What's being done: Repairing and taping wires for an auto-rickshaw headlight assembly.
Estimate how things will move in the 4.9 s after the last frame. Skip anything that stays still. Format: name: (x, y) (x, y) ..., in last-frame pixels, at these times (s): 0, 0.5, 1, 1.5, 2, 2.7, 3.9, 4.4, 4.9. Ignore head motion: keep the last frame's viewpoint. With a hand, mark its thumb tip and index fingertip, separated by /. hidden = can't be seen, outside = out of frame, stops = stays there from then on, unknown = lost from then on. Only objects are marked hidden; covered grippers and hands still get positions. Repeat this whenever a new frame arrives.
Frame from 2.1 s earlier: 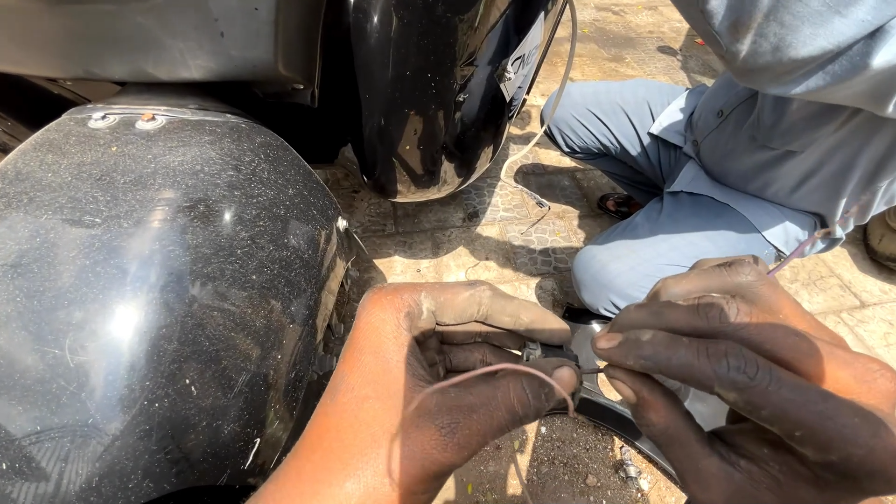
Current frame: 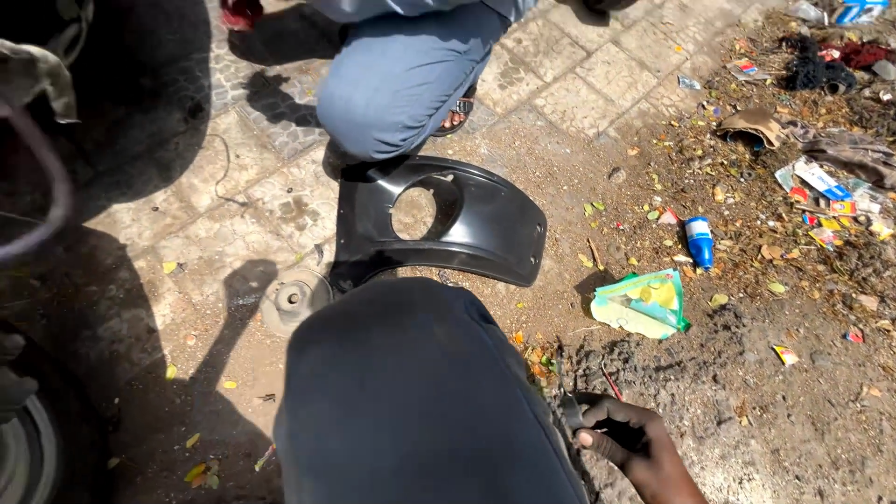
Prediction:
small black relay with wires: hidden outside outside (100, 359) (147, 320) hidden (221, 344) (34, 391) outside
roll of black electrical tape: (571, 417) (392, 101) (247, 139) (216, 219) (203, 248) (199, 274) (166, 377) (69, 277) (174, 132)
right hand: (581, 438)/(584, 429) (459, 101)/(446, 137) (264, 121)/(266, 139) (224, 157)/(212, 163) (198, 188)/(230, 198) (202, 221)/(233, 240) (328, 223)/(334, 205) (130, 347)/(93, 301) (195, 175)/(197, 175)

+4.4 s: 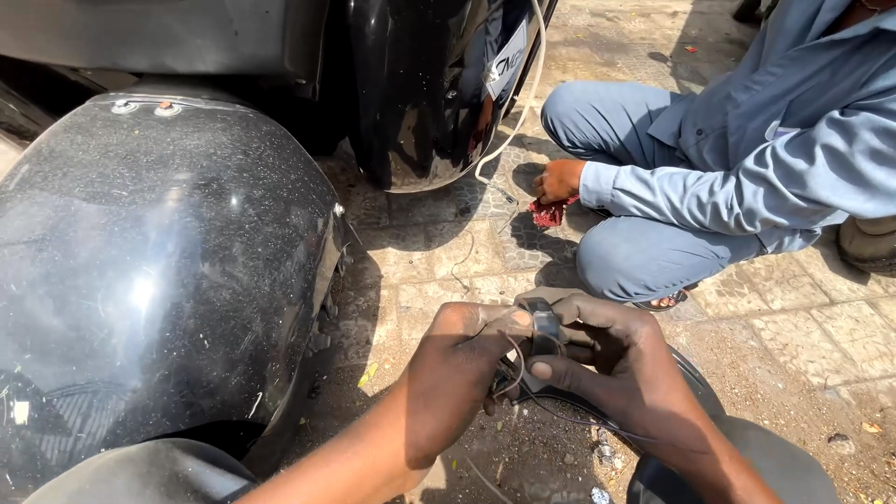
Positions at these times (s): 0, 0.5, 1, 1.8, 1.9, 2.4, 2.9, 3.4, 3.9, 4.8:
small black relay with wires: (504, 375) (496, 348) (504, 328) (518, 361) (519, 366) (551, 341) (548, 330) (546, 333) (553, 340) (551, 346)
roll of black electrical tape: (540, 328) (603, 276) (679, 343) (610, 390) (613, 400) (637, 342) (627, 348) (616, 343) (628, 350) (651, 368)
left hand: (527, 324)/(539, 363) (492, 285)/(521, 316) (503, 285)/(515, 289) (533, 319)/(534, 338) (539, 327)/(529, 351) (534, 365)/(533, 306) (550, 365)/(549, 301) (548, 364)/(560, 300) (555, 361)/(549, 312) (546, 379)/(542, 355)
right hand: (537, 376)/(530, 342) (608, 303)/(592, 299) (641, 335)/(659, 310) (545, 387)/(542, 354) (542, 393)/(537, 363) (572, 361)/(585, 300) (561, 367)/(558, 322) (592, 348)/(573, 316) (586, 349)/(573, 317) (583, 364)/(588, 339)

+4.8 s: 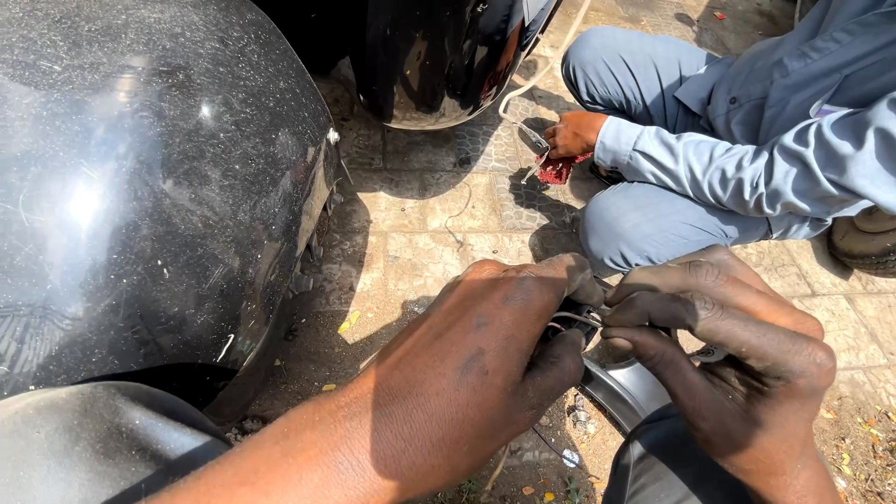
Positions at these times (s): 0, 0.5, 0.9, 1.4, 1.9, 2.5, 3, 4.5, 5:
small black relay with wires: (585, 311) (563, 335) (565, 350) (586, 347) (565, 340) (566, 299) (532, 284) (515, 282) (561, 288)
roll of black electrical tape: (700, 347) (645, 327) (636, 339) (644, 326) (621, 326) (628, 316) (679, 279) (621, 291) (591, 300)
left hand: (584, 350)/(578, 321) (559, 375)/(552, 343) (541, 382)/(550, 275) (573, 373)/(549, 269) (560, 369)/(538, 352) (571, 304)/(576, 280) (561, 293)/(555, 287) (579, 314)/(569, 287) (556, 339)/(537, 319)
right hand: (613, 333)/(626, 306) (586, 341)/(595, 326) (577, 362)/(563, 339) (612, 347)/(578, 335) (587, 343)/(560, 313) (633, 324)/(605, 278) (776, 240)/(671, 263) (659, 312)/(648, 308) unknown

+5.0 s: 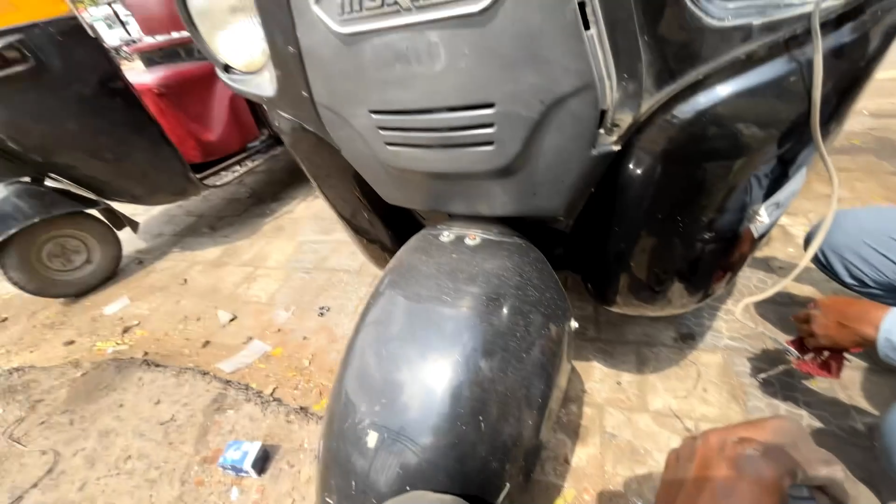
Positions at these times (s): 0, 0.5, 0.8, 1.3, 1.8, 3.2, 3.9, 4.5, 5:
small black relay with wires: (809, 494) (745, 500) (760, 483) outside outside (783, 456) outside outside (797, 500)
left hand: outside outside outside/(849, 484) outside (802, 482)/outside (823, 482)/(810, 444) outside/(839, 497) outside outside/(824, 492)

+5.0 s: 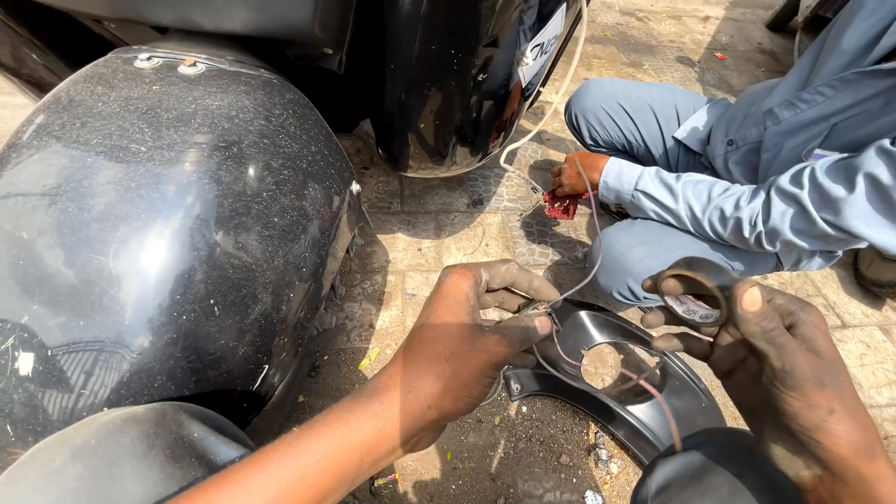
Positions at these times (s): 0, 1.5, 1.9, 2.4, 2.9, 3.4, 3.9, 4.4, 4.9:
small black relay with wires: (533, 315) (548, 332) (531, 316) (542, 336) (550, 323) (558, 330) (583, 343) (546, 317) (557, 316)
roll of black electrical tape: (694, 294) (606, 307) (603, 313) (640, 292) (611, 309) (619, 316) (630, 326) (594, 328) (615, 329)
left hand: (550, 327)/(552, 304) (567, 351)/(535, 256) (554, 328)/(562, 296) (560, 336)/(554, 300) (553, 350)/(541, 249) (575, 354)/(558, 262) (598, 355)/(593, 340) (552, 300)/(550, 292) (554, 331)/(559, 301)
right hand: (730, 286)/(667, 290) (593, 348)/(602, 323) (604, 357)/(601, 330) (627, 335)/(634, 312) (606, 355)/(615, 328) (613, 359)/(624, 328) (561, 323)/(553, 306) (599, 376)/(604, 346) (610, 377)/(619, 339)

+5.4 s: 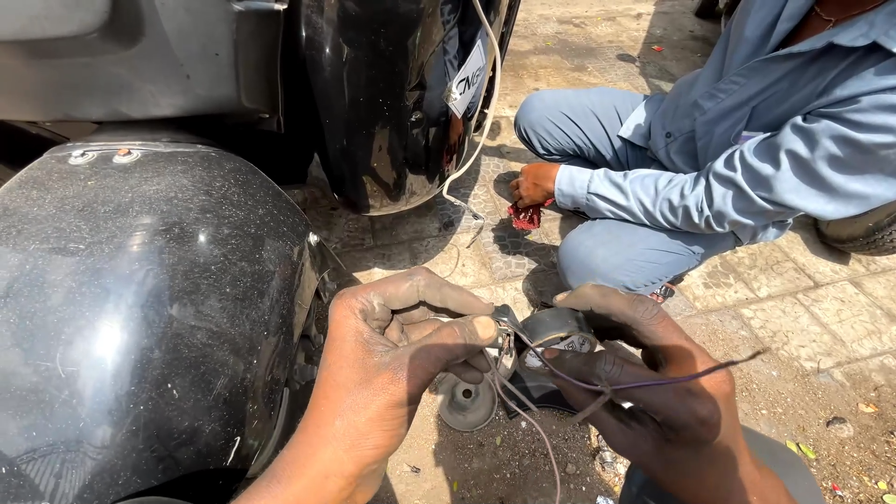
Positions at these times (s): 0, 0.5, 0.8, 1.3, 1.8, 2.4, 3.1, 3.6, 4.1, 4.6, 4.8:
small black relay with wires: (500, 333) (490, 317) (492, 317) (484, 307) (483, 319) (486, 308) (484, 329) (463, 354) (475, 333) (484, 322) (488, 322)
roll of black electrical tape: (556, 343) (528, 370) (533, 371) (518, 365) (525, 366) (518, 358) (500, 389) (507, 401) (528, 376) (496, 390) (503, 389)
left hand: (490, 328)/(487, 318) (484, 322)/(480, 312) (491, 340)/(483, 310) (470, 309)/(466, 297) (486, 331)/(468, 336) (476, 304)/(468, 314) (471, 325)/(468, 308) (462, 357)/(494, 335) (460, 333)/(471, 287) (478, 338)/(484, 303) (483, 342)/(486, 299)
right hand: (554, 385)/(555, 351) (513, 415)/(511, 372) (527, 420)/(521, 380) (500, 409)/(504, 388) (515, 415)/(519, 384) (509, 412)/(507, 380) (514, 440)/(511, 413) (531, 450)/(516, 429) (557, 418)/(545, 394) (531, 435)/(515, 406) (540, 428)/(520, 402)

